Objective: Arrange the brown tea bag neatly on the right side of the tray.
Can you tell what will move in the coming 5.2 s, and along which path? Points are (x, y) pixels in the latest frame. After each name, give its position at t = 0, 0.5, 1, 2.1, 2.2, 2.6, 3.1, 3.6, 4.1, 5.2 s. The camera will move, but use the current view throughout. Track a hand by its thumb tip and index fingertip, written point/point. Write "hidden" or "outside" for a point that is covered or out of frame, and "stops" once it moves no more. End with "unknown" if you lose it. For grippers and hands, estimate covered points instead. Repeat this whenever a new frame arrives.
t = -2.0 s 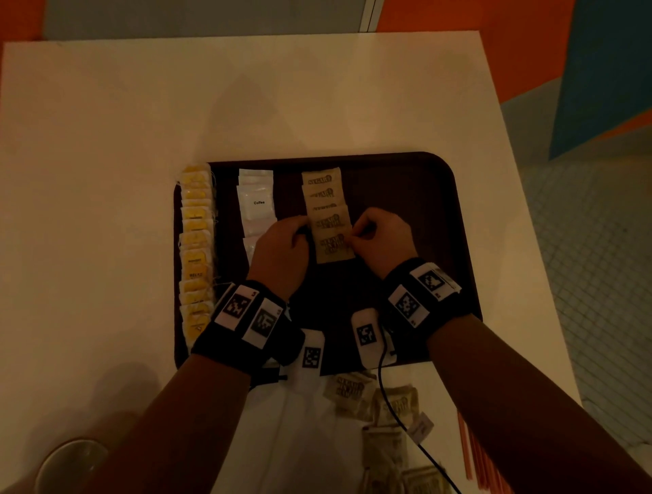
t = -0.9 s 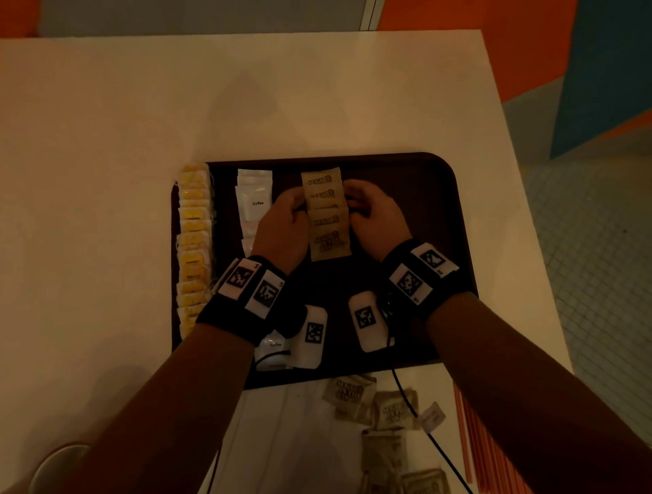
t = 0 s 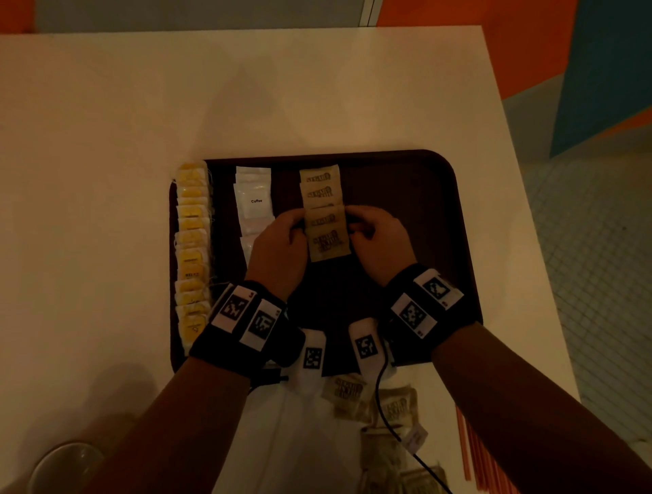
bunch of brown tea bags: (379, 428) (379, 428) (379, 428) (380, 422) (380, 429) (347, 433) (324, 450) (369, 418) (353, 391) (338, 434)
left hand: (298, 222)/(308, 205) (302, 239)/(314, 225) (297, 403)/(309, 391) (333, 426)/(338, 414) (322, 437)/(328, 425) (334, 459)/(335, 420) (330, 477)/(366, 487) (321, 447)/(323, 405) (343, 406)/(346, 375) (376, 483)/(388, 441)
right hand: (355, 230)/(343, 206) (358, 242)/(347, 229) (407, 380)/(397, 365) (422, 421)/(426, 406) (423, 428)/(434, 421) outside/(371, 490) outside/(326, 481) outside/(369, 461) outside/(351, 479) (361, 471)/(366, 469)

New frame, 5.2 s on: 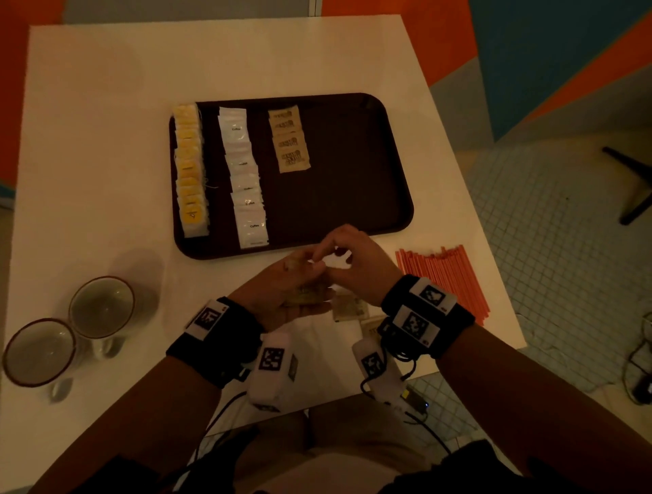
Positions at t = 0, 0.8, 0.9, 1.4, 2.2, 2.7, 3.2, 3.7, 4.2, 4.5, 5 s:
bunch of brown tea bags: (308, 290) (290, 298) (290, 294) (302, 295) (303, 253) (301, 227) (300, 206) (301, 162) (299, 181) (302, 190) (301, 190)
left hand: (324, 262)/(336, 253) (292, 258)/(315, 275) (279, 250)/(317, 271) (295, 247)/(339, 261) (264, 209)/(317, 220) (318, 224)/(331, 220) (304, 207)/(309, 197) (293, 161)/(283, 150) (287, 164)/(287, 155) (280, 181)/(280, 157) (288, 200)/(289, 177)
right hand: (316, 269)/(318, 259) (380, 348)/(367, 335) (370, 345)/(359, 336) (306, 291)/(299, 288) (319, 260)/(321, 259) (300, 264)/(292, 226) (286, 223)/(298, 170) (307, 156)/(306, 147) (309, 172)/(317, 156) (322, 193)/(319, 184) (315, 195)/(316, 190)

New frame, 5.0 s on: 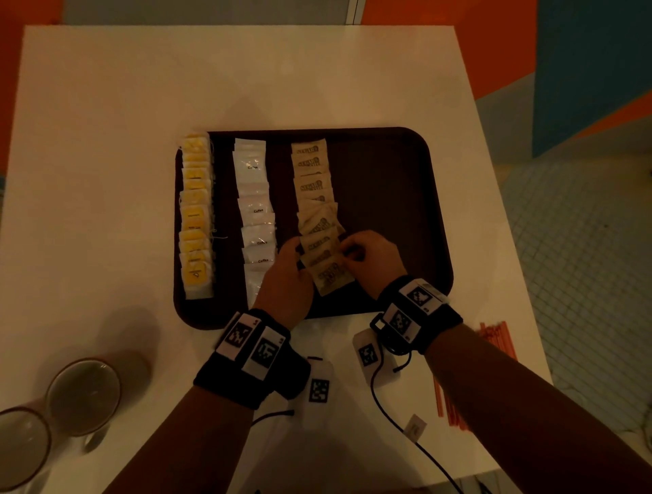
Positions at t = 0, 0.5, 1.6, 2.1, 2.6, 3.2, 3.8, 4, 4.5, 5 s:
left hand: (308, 266)/(311, 235) (313, 248)/(305, 217) (308, 248)/(296, 215) (316, 260)/(302, 222) (315, 259)/(295, 219) (316, 244)/(300, 204) (312, 278)/(300, 238) (309, 284)/(297, 244) (305, 264)/(293, 223) (317, 224)/(293, 197)
right hand: (339, 255)/(340, 248) (340, 239)/(333, 224) (355, 245)/(347, 224) (354, 256)/(342, 241) (352, 259)/(338, 234) (338, 240)/(330, 219) (351, 289)/(348, 278) (348, 290)/(347, 283) (358, 257)/(352, 248) (346, 228)/(336, 209)

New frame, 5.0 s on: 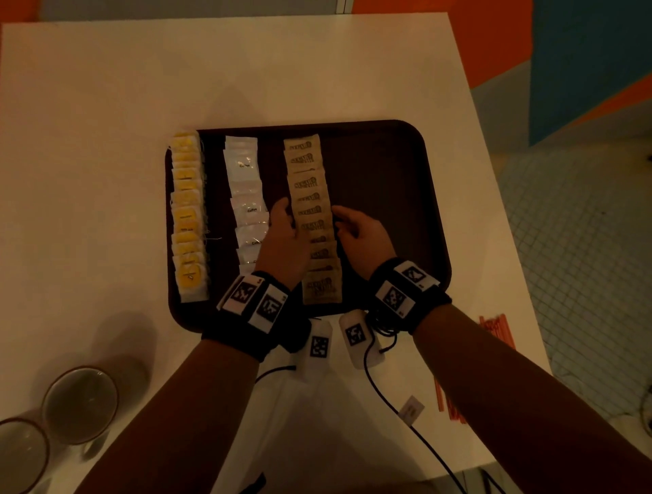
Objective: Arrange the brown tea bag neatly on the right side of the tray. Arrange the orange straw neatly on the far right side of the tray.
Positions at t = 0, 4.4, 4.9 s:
bunch of brown tea bags: (320, 259) (304, 228) (304, 228)

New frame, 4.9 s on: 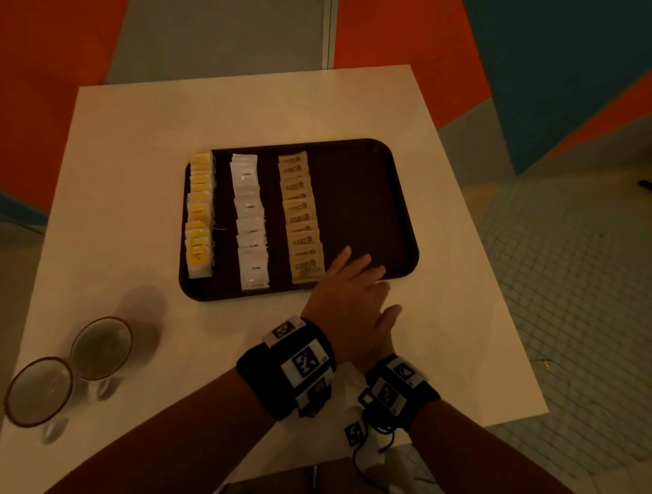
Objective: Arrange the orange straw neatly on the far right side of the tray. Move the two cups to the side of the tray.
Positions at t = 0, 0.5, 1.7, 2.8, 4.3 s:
bundle of orange straws: hidden (355, 283) (355, 204) (353, 200) (332, 117)
left hand: (399, 305)/(387, 284) (356, 224)/(359, 216) (342, 191)/(342, 189) (324, 188)/(332, 198) (210, 327)/(217, 308)

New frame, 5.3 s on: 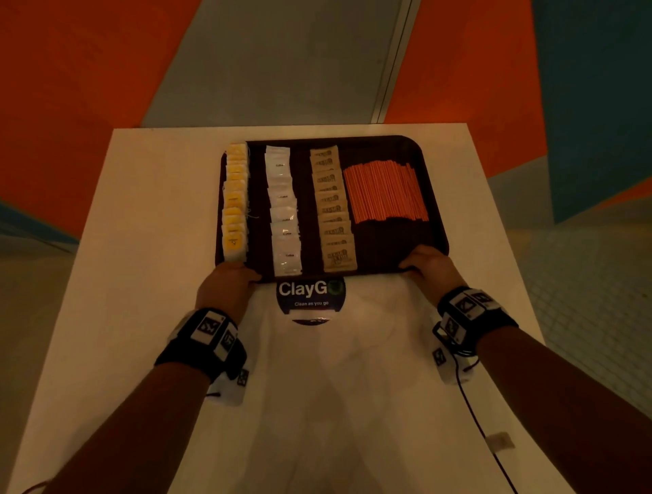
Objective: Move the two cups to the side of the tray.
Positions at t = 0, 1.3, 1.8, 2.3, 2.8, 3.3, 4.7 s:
white cup with dark red rim: (36, 489) (36, 489) (36, 489) (62, 480) (93, 410) (125, 260) (133, 163)
white cup with brown rim: (122, 467) (122, 467) (122, 467) (127, 460) (160, 393) (177, 241) (194, 160)
left hand: (253, 281)/(257, 271) (173, 365)/(175, 344) outside outside (73, 464)/(69, 465) (117, 291)/(116, 297) (126, 183)/(125, 192)
right hand: (412, 273)/(404, 269) (403, 360)/(396, 351) outside/(287, 480) outside (168, 437)/(175, 440) (183, 275)/(185, 287) (192, 191)/(187, 197)

